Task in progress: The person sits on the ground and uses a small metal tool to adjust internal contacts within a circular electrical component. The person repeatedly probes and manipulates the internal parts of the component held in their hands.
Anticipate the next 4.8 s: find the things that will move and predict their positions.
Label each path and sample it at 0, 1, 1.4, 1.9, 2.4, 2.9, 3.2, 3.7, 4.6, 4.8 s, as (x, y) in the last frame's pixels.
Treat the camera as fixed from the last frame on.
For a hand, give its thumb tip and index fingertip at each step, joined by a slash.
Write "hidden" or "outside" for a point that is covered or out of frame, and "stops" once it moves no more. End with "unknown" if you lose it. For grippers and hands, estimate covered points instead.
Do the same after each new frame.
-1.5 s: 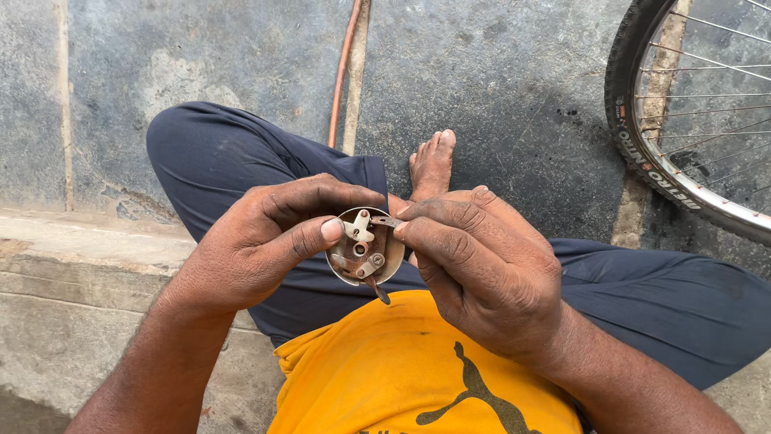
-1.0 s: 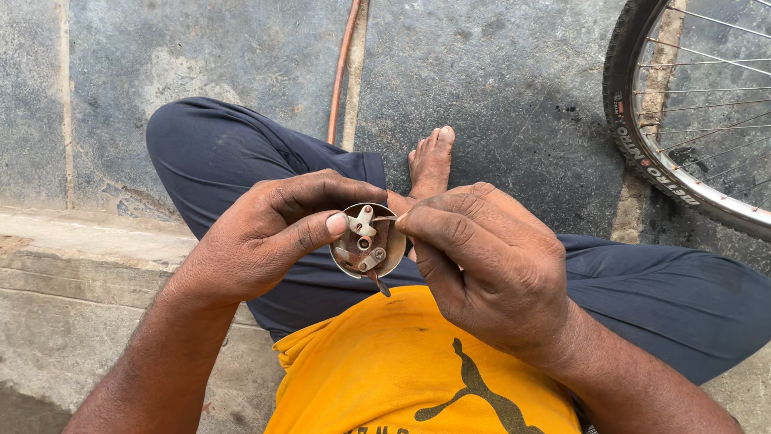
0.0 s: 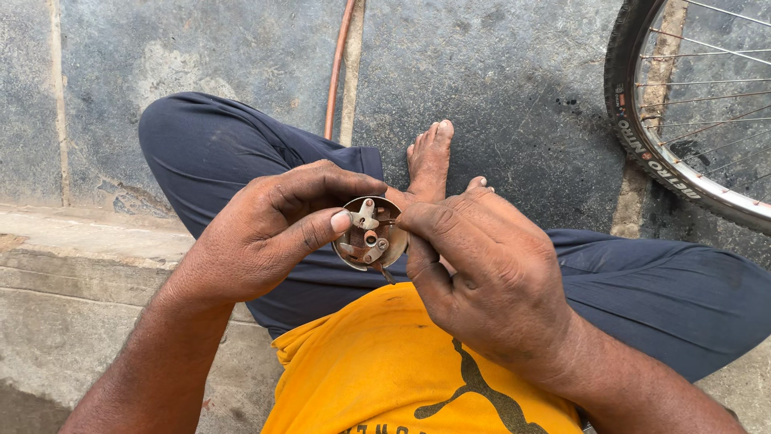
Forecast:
round metal bell-like mechanism: (370, 234) (401, 214) (416, 209) (425, 217) (412, 224) (402, 235) (405, 238) (418, 234) (431, 235) (430, 234)
small flat metal tool: (388, 222) (424, 194) (441, 184) (443, 187) (435, 195) (438, 235) (432, 238) (446, 235) (458, 228) (462, 232)
left hand: (347, 218)/(373, 192) (382, 191)/(399, 186) (396, 185)/(404, 182) (409, 201)/(422, 182) (395, 198)/(415, 191) (388, 206)/(387, 191) (390, 209)/(385, 195) (403, 203)/(400, 197) (420, 227)/(434, 196) (417, 224)/(430, 195)
right hand: (411, 231)/(394, 200) (441, 191)/(435, 180) (455, 181)/(448, 174) (461, 180)/(455, 176) (451, 193)/(451, 188) (453, 248)/(459, 234) (446, 254)/(453, 242) (462, 250)/(468, 237) (471, 241)/(481, 230) (473, 244)/(485, 231)

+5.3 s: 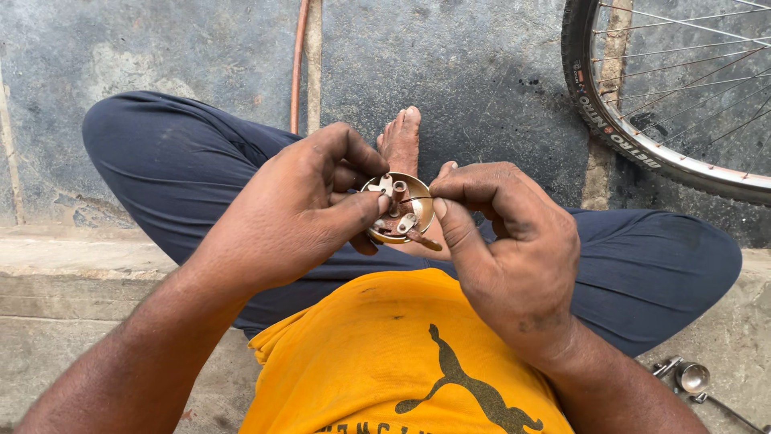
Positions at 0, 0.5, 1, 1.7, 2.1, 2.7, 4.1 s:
round metal bell-like mechanism: (398, 207) (401, 211) (403, 213) (395, 216) (392, 217) (397, 229) (400, 243)
small flat metal tool: (422, 198) (419, 197) (429, 197) (418, 200) (412, 198) (423, 210) (429, 229)
left hand: (382, 198)/(379, 177) (389, 196)/(378, 182) (386, 204)/(382, 176) (382, 208)/(378, 176) (380, 206)/(382, 184) (382, 214)/(393, 190) (386, 227)/(396, 206)
right hand: (442, 200)/(443, 190) (441, 195)/(435, 187) (446, 200)/(443, 187) (432, 205)/(428, 192) (428, 210)/(429, 197) (437, 225)/(439, 209) (439, 241)/(441, 225)

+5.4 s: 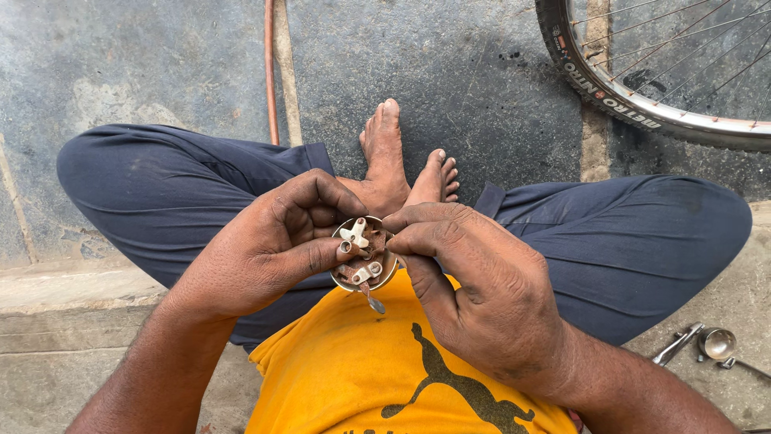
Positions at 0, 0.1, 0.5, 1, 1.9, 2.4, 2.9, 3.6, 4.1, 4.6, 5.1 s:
round metal bell-like mechanism: (364, 254) (364, 255) (365, 253) (367, 252) (377, 247) (380, 244) (381, 242) (381, 251) (387, 253) (385, 253) (384, 247)
small flat metal tool: (382, 247) (380, 247) (377, 235) (382, 243) (396, 232) (400, 228) (399, 225) (480, 191) (468, 195) (457, 198) (447, 202)
left hand: (348, 246)/(354, 217) (348, 246)/(354, 216) (349, 244)/(355, 218) (350, 238)/(360, 215) (364, 240)/(371, 210) (368, 237)/(375, 210) (367, 231)/(375, 208) (367, 235)/(378, 219) (374, 239)/(384, 218) (371, 240)/(382, 217) (372, 238)/(379, 213)
right hand: (399, 257)/(398, 241) (397, 256)/(395, 239) (397, 250)/(394, 231) (396, 258)/(395, 238) (407, 249)/(412, 231) (411, 242)/(414, 228) (411, 238)/(414, 221) (479, 194)/(469, 157) (454, 233)/(450, 212) (472, 223)/(477, 205) (465, 213)/(462, 191)

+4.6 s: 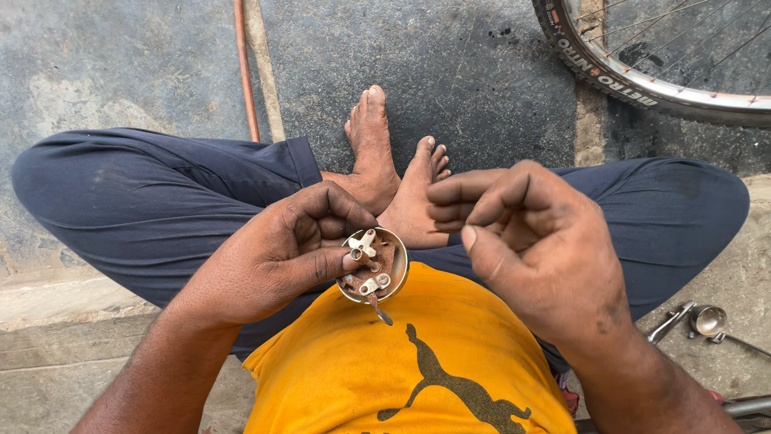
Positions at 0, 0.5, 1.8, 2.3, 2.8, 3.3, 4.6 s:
round metal bell-like mechanism: (372, 265) (371, 258) (371, 261) (374, 259) (377, 257) (375, 254) (386, 246)
small flat metal tool: (446, 206) (436, 209) (387, 251) (391, 248) (395, 245) (392, 240) (401, 230)
left hand: (356, 254)/(368, 225) (357, 251)/(365, 221) (357, 250)/(365, 223) (361, 250)/(367, 221) (363, 248)/(368, 220) (362, 246)/(370, 217) (370, 235)/(369, 216)
right hand: (463, 233)/(468, 214) (456, 221)/(452, 197) (403, 263)/(406, 248) (398, 258)/(408, 246) (402, 257)/(411, 247) (398, 253)/(409, 240) (417, 234)/(421, 218)

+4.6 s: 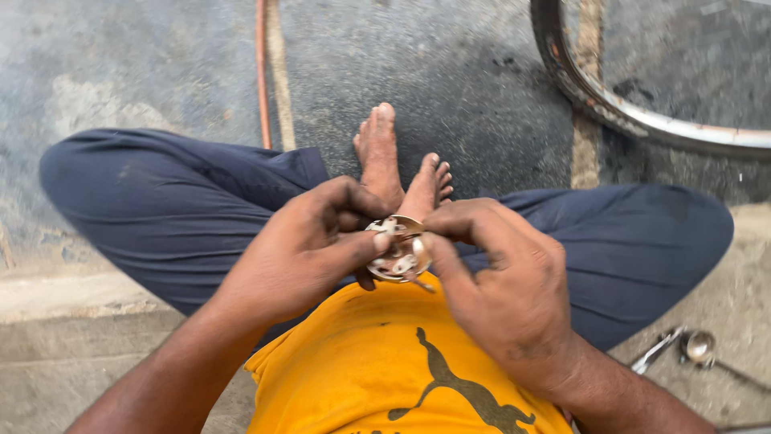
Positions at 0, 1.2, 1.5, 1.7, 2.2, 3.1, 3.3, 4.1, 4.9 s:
round metal bell-like mechanism: (398, 250) (396, 285) (400, 281) (399, 281) (394, 267) (401, 271) (404, 269) (401, 269) (402, 262)
small flat metal tool: (414, 234) (419, 265) (419, 262) hidden hidden hidden hidden hidden hidden
left hand: (383, 238)/(382, 221) (378, 285)/(380, 268) (380, 278)/(389, 260) (378, 281)/(388, 262) (377, 257)/(393, 242) (390, 251)/(396, 257) (387, 260)/(401, 254) (378, 254)/(395, 250) (384, 245)/(397, 247)
right hand: (429, 238)/(433, 224) (432, 267)/(429, 257) (431, 267)/(428, 255) (443, 255)/(442, 244) (450, 238)/(433, 231) (409, 270)/(393, 240) (411, 262)/(396, 239) (410, 266)/(402, 238) (411, 247)/(405, 236)

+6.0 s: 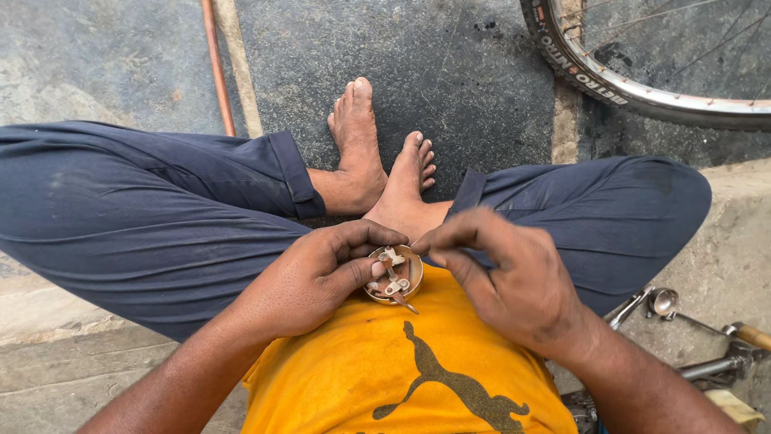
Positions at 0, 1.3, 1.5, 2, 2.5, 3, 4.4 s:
round metal bell-like mechanism: (393, 274) (389, 274) (390, 272) (388, 276) (386, 284) (381, 274) (354, 225)
small flat metal tool: (416, 251) (405, 257) (411, 255) (400, 258) (413, 269) (404, 260) hidden
left hand: (380, 268)/(398, 248) (385, 269)/(399, 242) (382, 268)/(390, 242) (372, 267)/(395, 248) (373, 278)/(392, 260) (369, 266)/(379, 253) (336, 220)/(356, 192)
right hand: (437, 256)/(437, 233) (408, 282)/(411, 268) (412, 280)/(412, 268) (411, 275)/(414, 264) (426, 288)/(427, 277) (411, 279)/(421, 268) (416, 152)/(412, 145)

